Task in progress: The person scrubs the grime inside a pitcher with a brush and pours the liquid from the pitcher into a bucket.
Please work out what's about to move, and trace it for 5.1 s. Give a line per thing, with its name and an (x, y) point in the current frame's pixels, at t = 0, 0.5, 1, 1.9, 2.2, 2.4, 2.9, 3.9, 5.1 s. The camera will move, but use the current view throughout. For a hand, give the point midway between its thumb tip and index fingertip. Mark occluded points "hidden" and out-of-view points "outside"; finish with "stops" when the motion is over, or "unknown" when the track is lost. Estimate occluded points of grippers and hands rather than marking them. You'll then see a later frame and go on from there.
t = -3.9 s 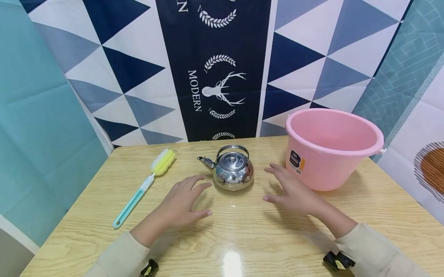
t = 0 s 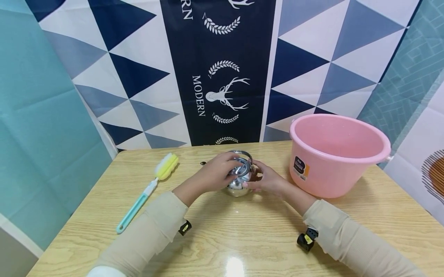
round steel teapot lid: (241, 168) (241, 167) (241, 167) (240, 164) (241, 164) (240, 165) (240, 170) (227, 190) (212, 206)
left hand: (247, 170) (247, 168) (246, 170) (244, 166) (245, 166) (243, 167) (241, 174) (229, 192) (211, 205)

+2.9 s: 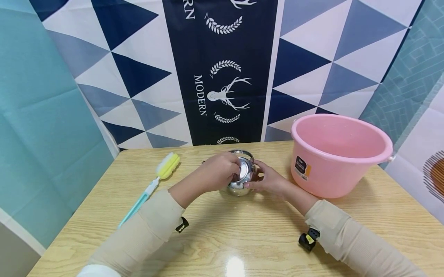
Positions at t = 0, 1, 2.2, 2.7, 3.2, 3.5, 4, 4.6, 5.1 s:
round steel teapot lid: (241, 170) (229, 189) (213, 205) (206, 208) (199, 203) (198, 203) (197, 202) (196, 207) (196, 207)
left hand: (243, 174) (230, 191) (213, 204) (205, 202) (200, 197) (199, 196) (201, 197) (216, 193) (224, 190)

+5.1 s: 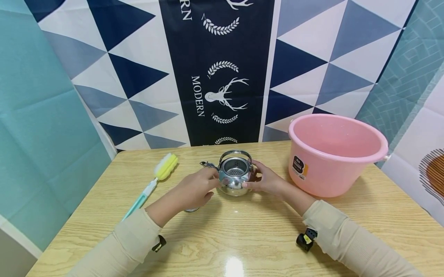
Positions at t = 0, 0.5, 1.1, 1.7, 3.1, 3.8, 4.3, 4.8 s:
perforated steel tea strainer: (235, 165) (235, 165) (235, 165) (242, 166) (242, 164) (236, 161) (232, 163) (226, 170)
left hand: (222, 190) (231, 185) (240, 180) (246, 178) (243, 174) (240, 168) (235, 171) (229, 179)

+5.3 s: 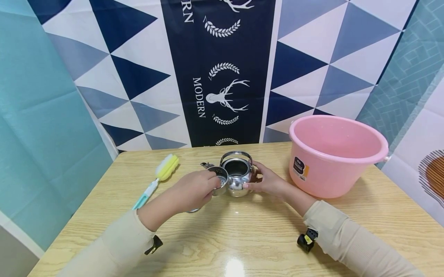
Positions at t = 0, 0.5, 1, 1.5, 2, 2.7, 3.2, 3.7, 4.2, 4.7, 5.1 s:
perforated steel tea strainer: (218, 179) (218, 191) (220, 200) (221, 205) (221, 209) stops
left hand: (221, 189) (219, 201) (221, 209) (221, 214) (221, 217) (222, 218) (218, 214) (206, 209) (186, 204) (167, 198) (158, 198)

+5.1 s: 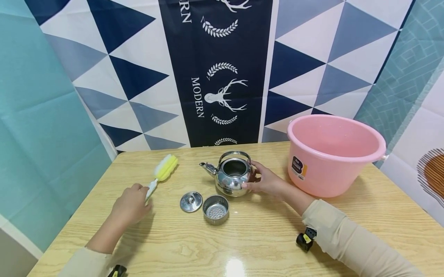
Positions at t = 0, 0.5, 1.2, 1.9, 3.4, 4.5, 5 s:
teal brush with yellow sponge head: (150, 190) (148, 189) (146, 188) (150, 192) (159, 190) (157, 163) (155, 153)
left hand: (156, 198) (148, 205) (148, 202) (153, 192) (166, 194) (165, 161) (162, 141)

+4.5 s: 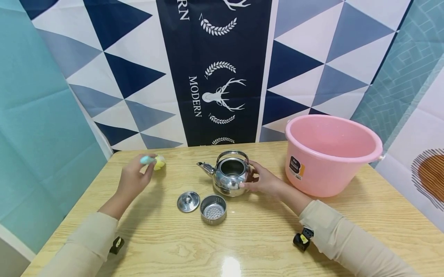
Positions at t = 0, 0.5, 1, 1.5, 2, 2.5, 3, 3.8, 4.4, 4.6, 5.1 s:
teal brush with yellow sponge head: (153, 161) (150, 150) (155, 144) (162, 131) (187, 125) (210, 128) (222, 135) (228, 142) (227, 143) (226, 143) (231, 143)
left hand: (162, 160) (159, 140) (162, 129) (170, 116) (189, 106) (216, 111) (233, 123) (241, 135) (239, 137) (239, 138) (244, 137)

